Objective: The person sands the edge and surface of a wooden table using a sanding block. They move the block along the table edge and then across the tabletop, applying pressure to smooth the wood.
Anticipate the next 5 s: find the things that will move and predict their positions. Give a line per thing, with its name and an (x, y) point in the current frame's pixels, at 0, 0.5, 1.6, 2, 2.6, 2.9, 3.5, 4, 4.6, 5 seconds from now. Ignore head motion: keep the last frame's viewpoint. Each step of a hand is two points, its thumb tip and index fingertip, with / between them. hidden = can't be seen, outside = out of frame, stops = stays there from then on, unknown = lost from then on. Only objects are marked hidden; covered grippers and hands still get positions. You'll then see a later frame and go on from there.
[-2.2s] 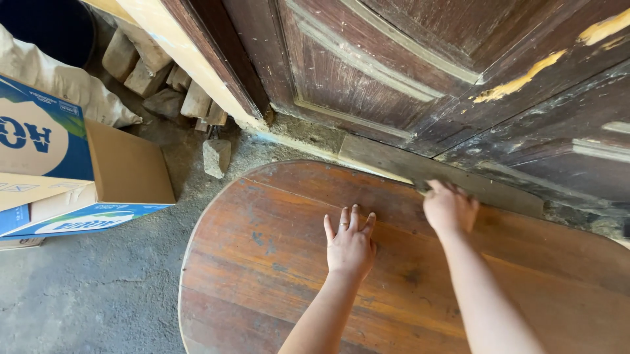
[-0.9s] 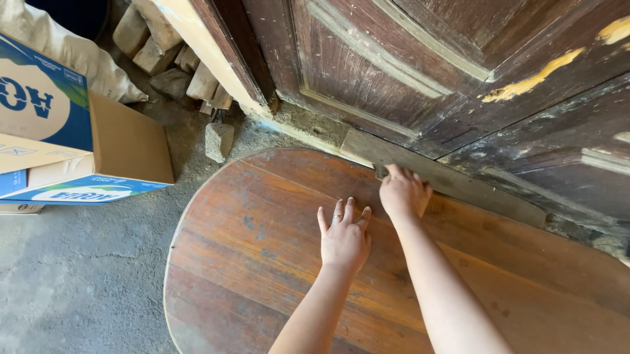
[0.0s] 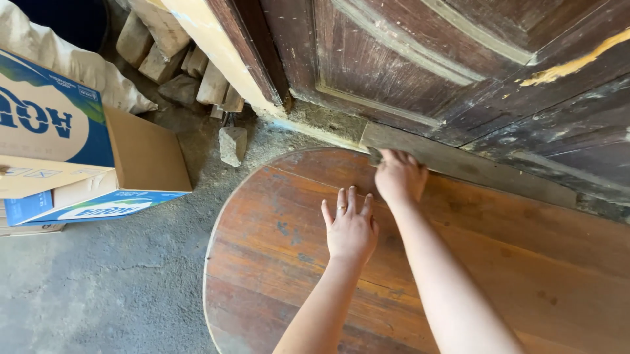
brown sandpaper pad: (380, 156) (438, 171) (348, 148) (375, 153) (375, 153) (317, 148) (304, 147) (311, 142) (259, 154) (254, 161)
left hand: (372, 220)/(367, 194) (369, 220)/(367, 193) (360, 219)/(360, 193) (335, 212)/(330, 184) (334, 216)/(331, 184) (334, 217)/(330, 186) (332, 210)/(328, 186) (318, 213)/(313, 181) (308, 211)/(303, 188) (298, 221)/(297, 199)
right hand: (385, 161)/(382, 147) (444, 171)/(442, 164) (353, 152)/(350, 140) (379, 157)/(378, 155) (379, 150)/(379, 150) (322, 148)/(318, 140) (308, 146)/(303, 137) (315, 145)/(312, 136) (262, 150)/(254, 149) (258, 163)/(250, 156)

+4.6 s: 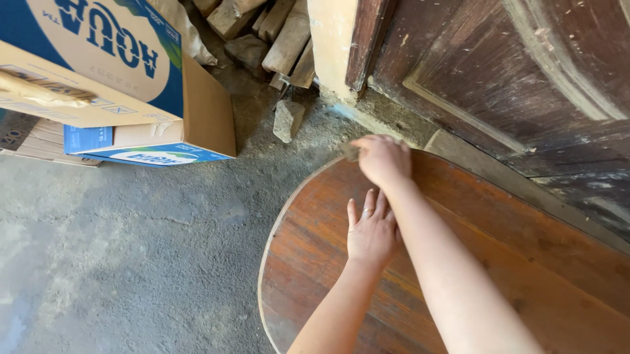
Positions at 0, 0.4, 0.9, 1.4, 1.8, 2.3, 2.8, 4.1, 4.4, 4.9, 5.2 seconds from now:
brown sandpaper pad: (355, 150) (349, 157) (396, 146) (351, 159) (413, 153) (424, 160) (450, 229) outside outside outside outside
left hand: (399, 222)/(396, 196) (387, 230)/(386, 206) (377, 235)/(379, 206) (376, 237)/(380, 208) (375, 239)/(379, 207) (373, 240)/(379, 207) (380, 248)/(378, 219) outside outside unknown
right hand: (362, 148)/(350, 144) (355, 160)/(344, 150) (400, 153)/(397, 141) (357, 168)/(350, 157) (415, 158)/(413, 149) (423, 175)/(417, 159) (449, 247)/(440, 232) outside outside outside outside

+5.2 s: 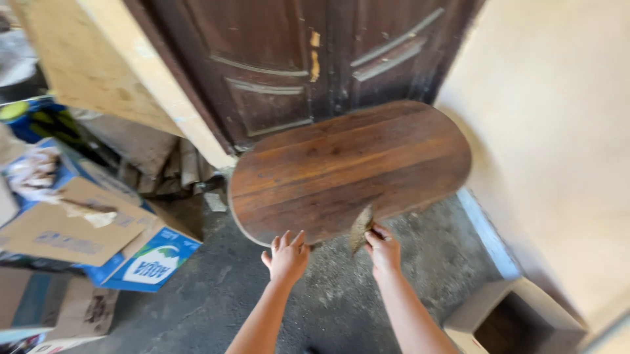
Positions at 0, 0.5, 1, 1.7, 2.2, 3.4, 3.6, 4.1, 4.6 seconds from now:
brown sandpaper pad: (361, 229) (364, 277) (325, 268) (323, 247) (314, 248) (342, 237) (324, 241) (336, 237) (319, 240)
left hand: (303, 244)/(300, 230) (317, 270)/(316, 255) (308, 260)/(309, 247) (304, 255)/(308, 246) (300, 255)/(308, 245) (296, 255)/(305, 241) stops
right hand: (368, 232)/(370, 224) (370, 283)/(373, 275) (328, 272)/(331, 267) (329, 249)/(331, 245) (309, 248)/(313, 245) (336, 237)/(339, 233) (322, 242)/(324, 235) (339, 238)/(336, 234) (326, 238)/(324, 236)

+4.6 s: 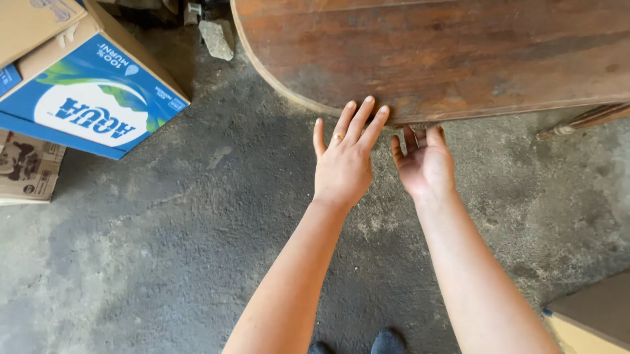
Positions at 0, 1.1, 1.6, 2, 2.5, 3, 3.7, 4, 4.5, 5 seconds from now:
brown sandpaper pad: (413, 126) (407, 131) (415, 131) (421, 131) (421, 131) (420, 131) (392, 135) (417, 131) (429, 129) (440, 128)
left hand: (355, 151)/(386, 106) (359, 154)/(390, 119) (358, 157)/(388, 120) (363, 160)/(387, 122) (369, 151)/(385, 122) (370, 150)/(388, 120) (376, 150)/(389, 121) (379, 147)/(390, 115) (380, 142)/(395, 117) (389, 145)/(404, 112)
right hand: (438, 121)/(429, 117) (435, 133)/(436, 126) (375, 137)/(369, 122) (459, 132)/(460, 124) (381, 140)/(377, 126) (454, 132)/(455, 124) (400, 139)/(399, 125) (437, 129)/(439, 125) (388, 135)/(375, 123) (452, 131)/(454, 125)

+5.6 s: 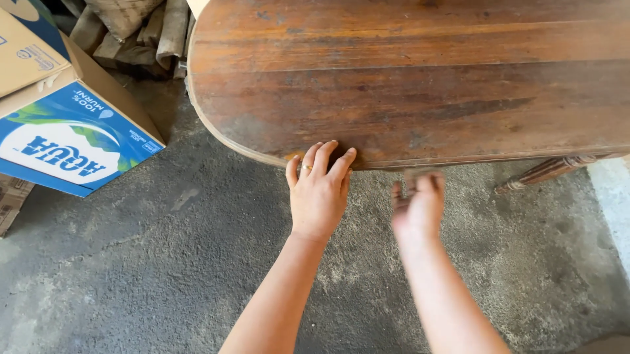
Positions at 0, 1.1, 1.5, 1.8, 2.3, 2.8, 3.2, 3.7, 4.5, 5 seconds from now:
brown sandpaper pad: (413, 172) (471, 166) (386, 171) (470, 166) (430, 166) (487, 165) (428, 170) (484, 166) (519, 164) (440, 175)
left hand: (348, 171)/(351, 150) (348, 171)/(351, 152) (350, 171)/(353, 152) (351, 172)/(354, 152) (399, 178)/(412, 150) (393, 172)/(414, 153) (398, 175)/(414, 155) (397, 172)/(413, 155) (401, 171)/(417, 156) (434, 171)/(441, 151)
right hand: (417, 175)/(425, 172) (465, 176)/(478, 171) (399, 176)/(399, 166) (473, 173)/(482, 170) (434, 172)/(431, 159) (491, 174)/(494, 167) (439, 175)/(436, 164) (495, 175)/(498, 169) (520, 172)/(523, 168) (446, 177)/(441, 165)

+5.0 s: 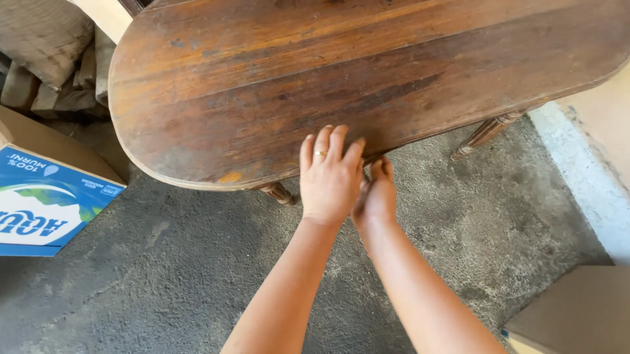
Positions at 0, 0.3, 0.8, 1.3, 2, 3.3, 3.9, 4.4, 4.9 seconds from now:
brown sandpaper pad: (374, 158) (457, 135) (388, 153) (408, 146) (425, 137) (472, 127) (457, 126) (455, 126) (530, 101)
left hand: (357, 160)/(358, 140) (366, 156)/(379, 135) (370, 156)/(380, 135) (369, 151)/(379, 132) (375, 149)/(380, 125) (371, 163)/(389, 125) (408, 150)/(414, 113) (409, 157)/(420, 113) (407, 156)/(420, 113)
right hand: (378, 160)/(374, 149) (463, 140)/(467, 135) (397, 154)/(392, 142) (420, 147)/(414, 137) (439, 132)/(424, 125) (481, 123)/(467, 125) (471, 124)/(453, 124) (457, 133)/(451, 124) (523, 102)/(529, 94)

